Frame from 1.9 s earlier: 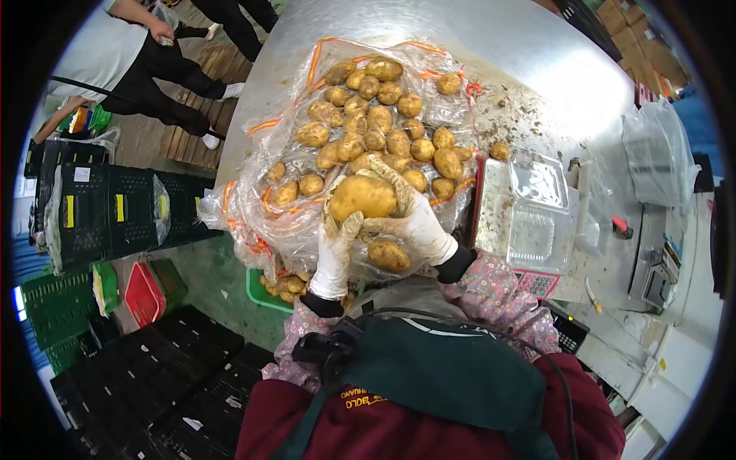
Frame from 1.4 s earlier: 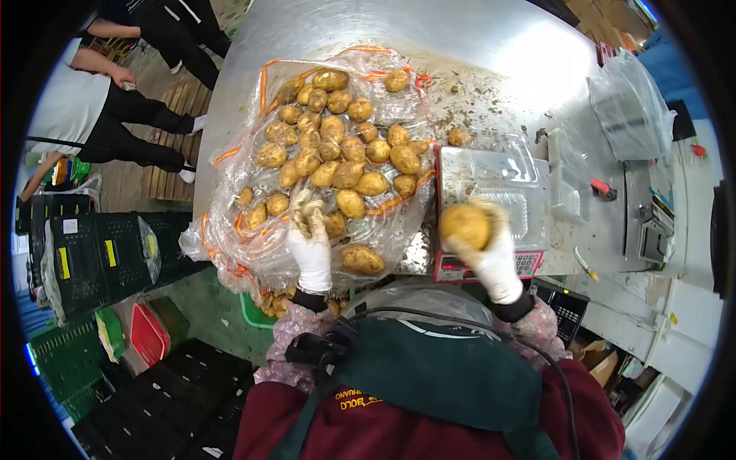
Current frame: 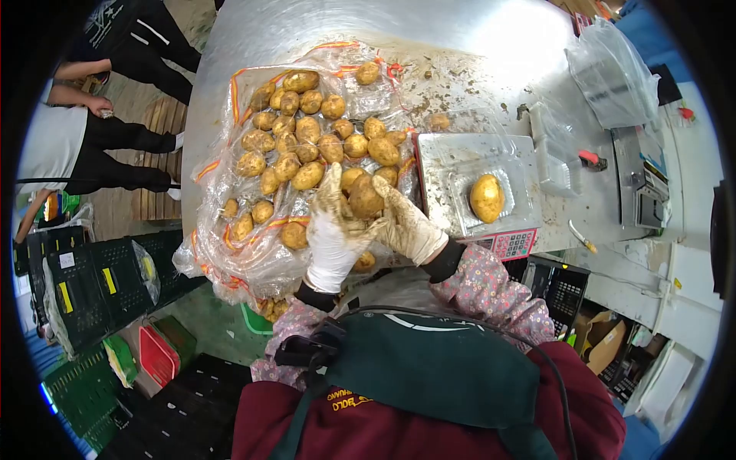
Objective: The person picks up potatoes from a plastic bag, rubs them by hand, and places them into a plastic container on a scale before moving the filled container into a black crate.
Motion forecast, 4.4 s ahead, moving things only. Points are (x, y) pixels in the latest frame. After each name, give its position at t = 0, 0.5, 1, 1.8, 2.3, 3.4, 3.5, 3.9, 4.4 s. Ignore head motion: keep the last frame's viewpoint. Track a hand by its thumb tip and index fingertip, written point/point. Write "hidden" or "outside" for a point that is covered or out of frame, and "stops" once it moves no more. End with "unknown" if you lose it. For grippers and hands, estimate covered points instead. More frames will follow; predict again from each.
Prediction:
large oval yellow potato: (486, 198) (486, 198) (486, 198) (486, 198) (486, 213) (505, 210) (505, 210) (505, 210) (584, 295)
round brown potato: (366, 198) (433, 214) (514, 190) (505, 197) (505, 197) (505, 197) (505, 197) (505, 197) (550, 313)
medium yellow potato: (334, 200) (341, 200) (333, 194) (431, 182) (494, 176) (480, 172) (480, 172) (480, 172) (558, 308)
clear plastic clamshell container: (484, 187) (484, 187) (484, 187) (484, 187) (484, 187) (499, 195) (494, 195) (501, 196) (564, 303)
left hand: (369, 214)/(334, 180) (341, 199)/(339, 188) (345, 198)/(326, 184) (348, 195)/(353, 187) (490, 230)/(493, 195) (473, 219)/(465, 199) (460, 230)/(454, 223) (470, 211)/(468, 211) (580, 250)/(582, 236)
right hand: (379, 186)/(358, 185) (437, 211)/(437, 203) (505, 183)/(522, 169) (462, 168)/(441, 171) (514, 172)/(509, 156) (540, 210)/(525, 214) (535, 215)/(526, 216) (522, 238)/(515, 237) (573, 314)/(571, 294)

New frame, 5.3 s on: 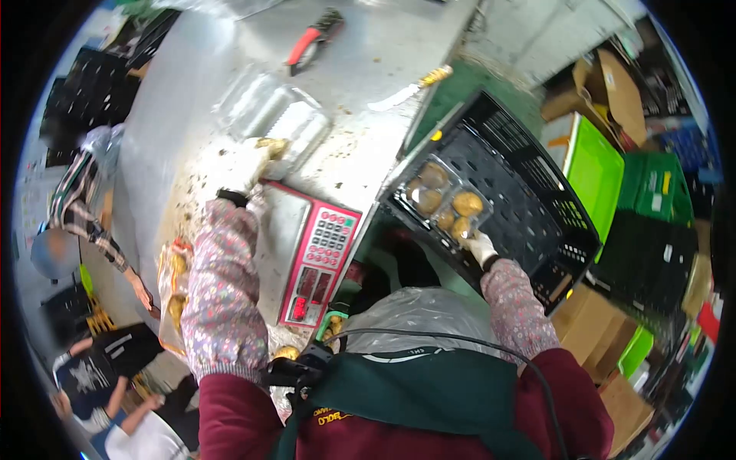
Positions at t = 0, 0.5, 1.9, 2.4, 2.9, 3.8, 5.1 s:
clear plastic clamshell container: (274, 121) (274, 124) (235, 243) stops
small oval potato: hidden hidden (239, 319) (245, 330) (262, 352) stops
smooth yellow potato: (220, 299) (220, 299) (220, 299) (217, 301) (223, 340) (209, 346) (243, 230)
tapered yellow potato: (229, 341) (229, 341) (229, 341) (229, 341) (229, 341) (223, 351) (236, 269)
left hand: (277, 147)/(279, 146) (285, 138)/(277, 137) (241, 342)/(222, 338) (222, 364)/(222, 347) (233, 379)/(231, 367) (220, 358)/(221, 353) (218, 390)/(205, 390)
right hand: (460, 240)/(464, 232) (476, 225)/(481, 217) (249, 300)/(227, 290) (219, 326)/(207, 314) (201, 353)/(203, 351) (189, 371)/(188, 354) (223, 362)/(211, 358)

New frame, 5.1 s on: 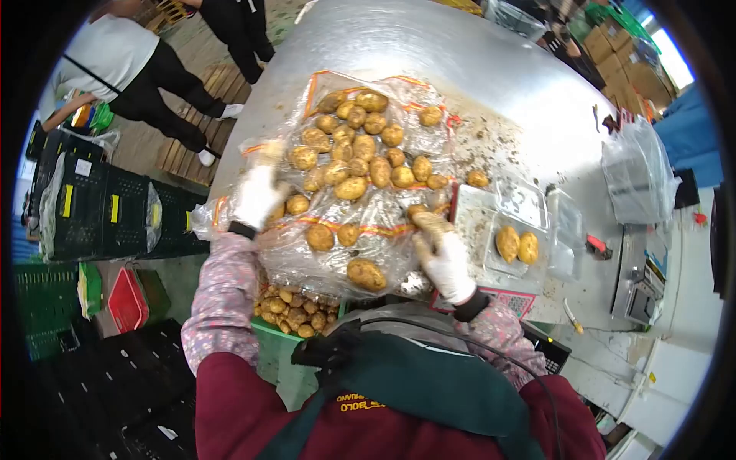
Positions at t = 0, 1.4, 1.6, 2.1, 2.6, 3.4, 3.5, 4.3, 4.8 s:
small oval potato: (348, 235) (348, 235) (348, 235) (338, 215) (382, 227) (432, 253) (458, 253) (529, 245) (514, 241)
tapered yellow potato: (507, 243) (507, 243) (507, 243) (507, 243) (507, 243) (507, 243) (507, 243) (499, 256) (500, 262)
oblong yellow potato: (379, 171) hidden (365, 187) (400, 206) (524, 265) stops
left hand: (287, 181)/(280, 157) (302, 210)/(302, 195) (337, 238)/(340, 217) (346, 219)/(341, 206) (389, 229)/(392, 216) (381, 247)/(379, 229) (389, 238)/(387, 206) (498, 258)/(506, 235) (391, 199)/(387, 180)
right hand: (420, 238)/(423, 219) (348, 200)/(351, 173) (359, 204)/(355, 182) (425, 200)/(394, 193) (519, 273)/(544, 251) (452, 261)/(438, 245) (492, 254)/(463, 243) (524, 255)/(551, 239) (559, 283)/(566, 278)

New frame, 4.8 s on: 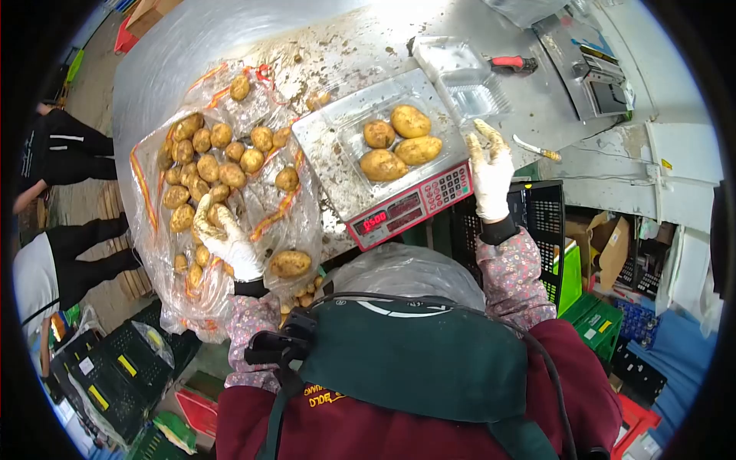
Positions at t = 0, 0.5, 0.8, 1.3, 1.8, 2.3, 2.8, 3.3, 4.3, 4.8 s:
small oval potato: (378, 133) (375, 134) (370, 130) (260, 277) (286, 241) hidden hidden hidden hidden hidden
roundish golden potato: (236, 265) (236, 265) (236, 265) (236, 265) (223, 264) (275, 219) (372, 131) stops
left hand: (225, 209)/(209, 198) (241, 281)/(230, 271) (238, 301)/(230, 293) (208, 321)/(200, 313) (212, 267)/(215, 255) (245, 230)/(268, 218) (249, 177)/(248, 164) (334, 129)/(347, 116) (366, 184)/(367, 184) (326, 192)/(329, 183)
right hand: (469, 138)/(476, 125) (371, 139)/(388, 124) (357, 141)/(377, 126) (257, 308)/(250, 284) (275, 260)/(276, 246) (267, 252)/(253, 200) (458, 128)/(460, 115) (472, 129)/(450, 144) (450, 152)/(445, 146) (441, 91)/(431, 92)

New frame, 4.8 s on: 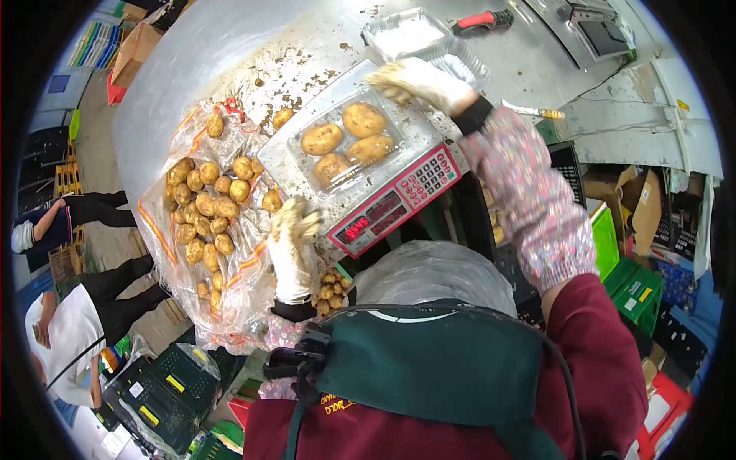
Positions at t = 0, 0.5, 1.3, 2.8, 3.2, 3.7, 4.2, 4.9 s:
clear plastic clamshell container: (346, 140) (387, 155) (513, 263) hidden hidden hidden hidden hidden
clear plastic clamshell container: (423, 48) (423, 48) (428, 63) (333, 138) stops
smooth yellow potato: (363, 120) (390, 128) (524, 264) hidden hidden hidden hidden hidden
tapered yellow potato: (332, 169) (379, 188) (502, 258) hidden hidden hidden hidden hidden
oblong yellow potato: (370, 149) (412, 178) (505, 275) hidden hidden hidden hidden hidden
roundish golden potato: (321, 139) (354, 141) (517, 250) hidden hidden hidden hidden hidden
oval brownish potato: (210, 256) hidden hidden (209, 256) (201, 268) (200, 254) (227, 252) (238, 259)
large mottled potato: (194, 251) (194, 251) (194, 251) (194, 251) (194, 251) (199, 261) (208, 246) (206, 275)
large muddy potato: (185, 233) (185, 233) (185, 233) (185, 233) (185, 233) (185, 233) (186, 234) (188, 262)
left hand: (285, 217)/(291, 206) (370, 168)/(344, 143) (446, 88)/(439, 84) (211, 267)/(200, 265) (205, 265)/(188, 268) (190, 279)/(182, 276) (194, 251)/(186, 249) (176, 276)/(183, 263)
right hand: (378, 80)/(373, 83) (416, 163)/(417, 160) (520, 268)/(515, 266) (279, 134)/(271, 121) (189, 245)/(190, 243) (205, 260)/(193, 260) (212, 240)/(214, 244) (221, 244)/(220, 251)

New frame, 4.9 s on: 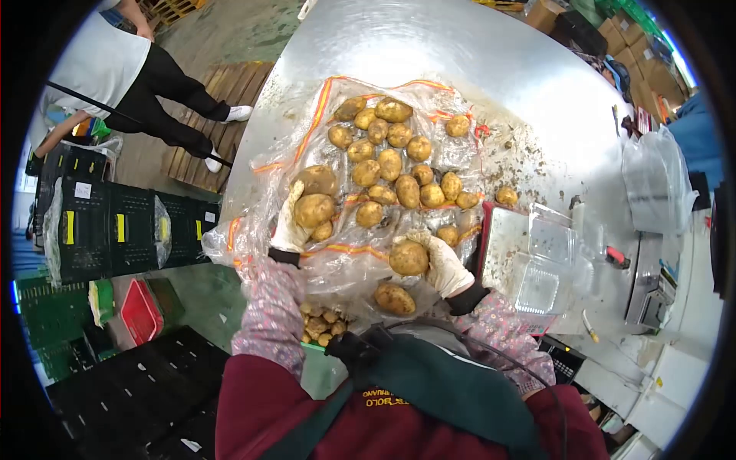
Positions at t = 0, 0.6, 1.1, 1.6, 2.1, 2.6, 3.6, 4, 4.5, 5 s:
oval brownish potato: (408, 258) (425, 293) (553, 313) (546, 308) (540, 302) stops
large mottled potato: (313, 210) (403, 236) (547, 272) (539, 275) stops
large muddy potato: (316, 182) (384, 195) (421, 231) (459, 244) (422, 248) (415, 247) (389, 251) (395, 259) (401, 265) (424, 241)
left hand: (302, 183)/(318, 180) (375, 213)/(390, 196) (412, 223)/(424, 211) (455, 236)/(463, 227) (432, 235)/(424, 227) (386, 233)/(415, 223) (369, 239)/(385, 228) (367, 237)/(399, 226) (380, 244)/(408, 236) (437, 270)/(430, 233)
right hand: (414, 233)/(400, 232) (421, 269)/(419, 227) (560, 291)/(563, 270) (536, 287)/(557, 261) (422, 283)/(448, 235) (417, 283)/(437, 232) (414, 269)/(416, 241) (412, 263)/(411, 236) (434, 246)/(425, 232) (465, 239)/(456, 221)

